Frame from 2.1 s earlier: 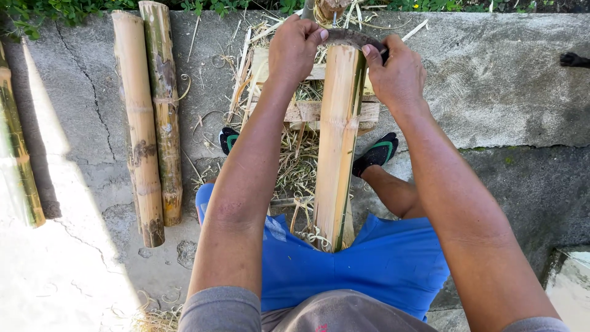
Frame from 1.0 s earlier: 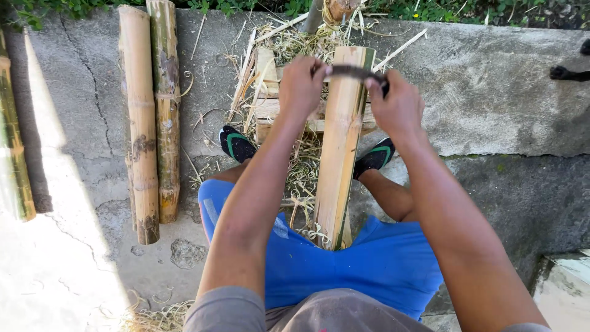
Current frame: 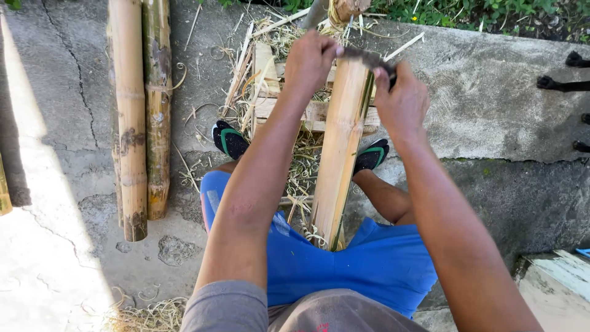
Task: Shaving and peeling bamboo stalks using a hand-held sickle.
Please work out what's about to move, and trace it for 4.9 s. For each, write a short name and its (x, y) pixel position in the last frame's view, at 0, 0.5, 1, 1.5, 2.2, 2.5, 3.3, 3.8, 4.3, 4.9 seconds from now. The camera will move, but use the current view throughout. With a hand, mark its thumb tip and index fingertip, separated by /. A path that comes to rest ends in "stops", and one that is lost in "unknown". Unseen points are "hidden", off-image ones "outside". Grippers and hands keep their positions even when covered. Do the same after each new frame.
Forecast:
curved metal sickle: (362, 57) (362, 52) (361, 42) (361, 45) (361, 40) (360, 41) (348, 99) (360, 48) (361, 44) (357, 69)
left hand: (342, 48)/(332, 57) (339, 46)/(331, 51) (339, 35)/(330, 38) (340, 38)/(332, 40) (340, 30)/(330, 32) (337, 31)/(329, 31) (322, 89)/(314, 92) (338, 41)/(330, 39) (341, 35)/(333, 35) (334, 63)/(325, 66)
right hand: (378, 68)/(389, 81) (376, 64)/(392, 73) (375, 56)/(387, 69) (373, 59)/(389, 66) (374, 57)/(385, 66) (372, 57)/(385, 67) (357, 111)/(372, 120) (373, 63)/(385, 71) (374, 61)/(381, 75) (368, 84)/(381, 98)

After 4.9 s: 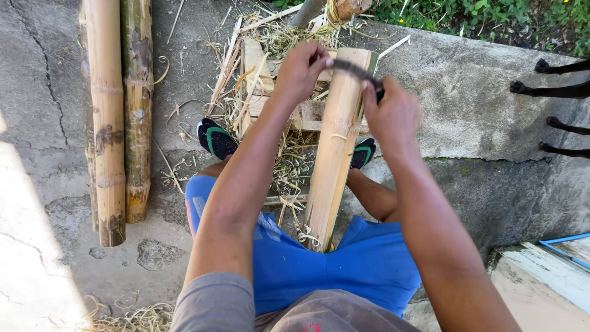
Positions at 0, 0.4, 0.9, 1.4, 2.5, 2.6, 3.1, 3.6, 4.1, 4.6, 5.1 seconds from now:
curved metal sickle: (354, 70) (357, 44) (356, 43) (353, 74) (340, 91) (342, 82) (342, 83) (336, 82) (341, 56) (351, 68) (349, 51)
left hand: (331, 63)/(321, 65) (334, 38)/(326, 38) (335, 35)/(326, 35) (331, 64)/(322, 67) (321, 83)/(315, 76) (321, 71)/(320, 69) (321, 79)/(318, 80) (316, 72)/(311, 72) (315, 48)/(317, 50) (334, 60)/(333, 57) (330, 46)/(323, 43)
right hand: (366, 86)/(378, 100) (370, 60)/(380, 71) (370, 58)/(382, 70) (363, 88)/(379, 99) (387, 92)/(384, 90) (388, 80)/(386, 81) (386, 78)/(386, 78) (378, 76)/(380, 80) (378, 67)/(379, 59) (366, 77)/(366, 85) (363, 62)/(363, 73)

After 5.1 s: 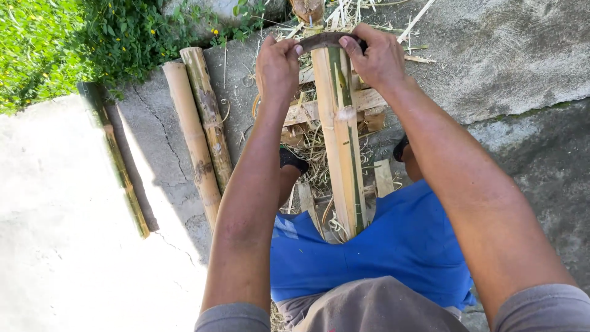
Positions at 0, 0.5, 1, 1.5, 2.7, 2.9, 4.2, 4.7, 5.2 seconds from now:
curved metal sickle: (323, 40) (330, 110) (334, 165) (322, 38) (326, 109) (322, 77) (321, 145) (336, 126) (331, 105)
left hand: (298, 47)/(295, 46) (309, 118)/(305, 112) (314, 175)/(315, 171) (300, 45)/(297, 46) (303, 113)/(302, 111) (296, 93)/(300, 97) (299, 151)/(299, 153) (312, 131)/(312, 134) (310, 109)/(309, 108)
right hand: (342, 42)/(353, 50) (348, 108)/(359, 109) (351, 171)/(358, 169) (341, 35)/(354, 40) (346, 112)/(355, 113) (345, 86)/(354, 94) (338, 144)/(353, 149) (356, 127)/(360, 124) (349, 108)/(354, 112)

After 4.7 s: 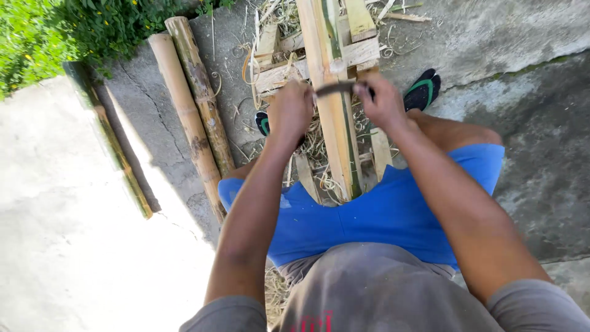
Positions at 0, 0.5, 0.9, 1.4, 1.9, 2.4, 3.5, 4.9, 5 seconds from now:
curved metal sickle: (336, 88) (329, 65) (335, 70) (334, 72) (335, 77) (333, 72) (340, 106) (331, 109) (336, 133)
left hand: (310, 95)/(310, 98) (307, 72)/(306, 71) (316, 73)/(313, 75) (316, 75)/(313, 80) (315, 78)/(313, 78) (312, 73)/(309, 74) (322, 109)/(321, 110) (314, 113)/(311, 115) (321, 140)/(317, 142)
right hand: (357, 87)/(362, 85) (349, 68)/(355, 72) (352, 74)/(356, 77) (354, 69)/(357, 74) (353, 79)/(356, 82) (352, 75)/(356, 80) (356, 102)/(360, 107) (349, 107)/(352, 109) (354, 131)/(357, 131)

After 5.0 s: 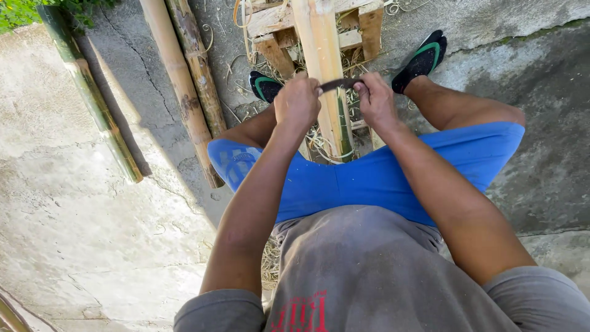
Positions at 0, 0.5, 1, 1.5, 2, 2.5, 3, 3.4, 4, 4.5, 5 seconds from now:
curved metal sickle: (338, 84) (331, 74) (340, 134) (332, 39) (340, 97) (338, 63) (345, 99) (348, 168) (328, 20) (342, 117) (333, 58)
left hand: (321, 90)/(317, 93) (308, 84)/(306, 85) (321, 142)/(320, 144) (313, 44)/(310, 41) (323, 98)/(317, 97) (323, 63)/(318, 61) (329, 98)/(327, 96) (331, 169)/(329, 163) (307, 25)/(307, 20) (326, 121)/(323, 116) (316, 60)/(308, 60)
right hand: (358, 82)/(361, 83) (357, 73)/(356, 70) (360, 132)/(362, 132) (355, 39)/(355, 37) (356, 97)/(358, 97) (356, 66)/(357, 63) (357, 103)/(360, 103) (364, 163)/(361, 160) (345, 25)/(341, 17) (357, 122)/(359, 122) (354, 63)/(357, 60)

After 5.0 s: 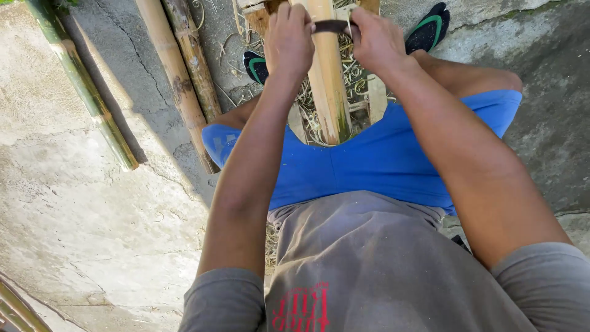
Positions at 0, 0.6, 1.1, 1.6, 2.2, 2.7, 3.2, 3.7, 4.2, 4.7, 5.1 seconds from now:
curved metal sickle: (331, 26) (340, 104) (329, 35) outside outside (327, 35) outside outside outside outside outside
left hand: (314, 28)/(305, 28) (323, 108)/(321, 107) (305, 32)/(301, 30) outside outside (304, 37)/(300, 34) outside outside outside outside outside
right hand: (352, 31)/(355, 29) (360, 105)/(361, 106) (350, 39)/(354, 34) outside outside (349, 34)/(355, 36) outside outside outside outside outside

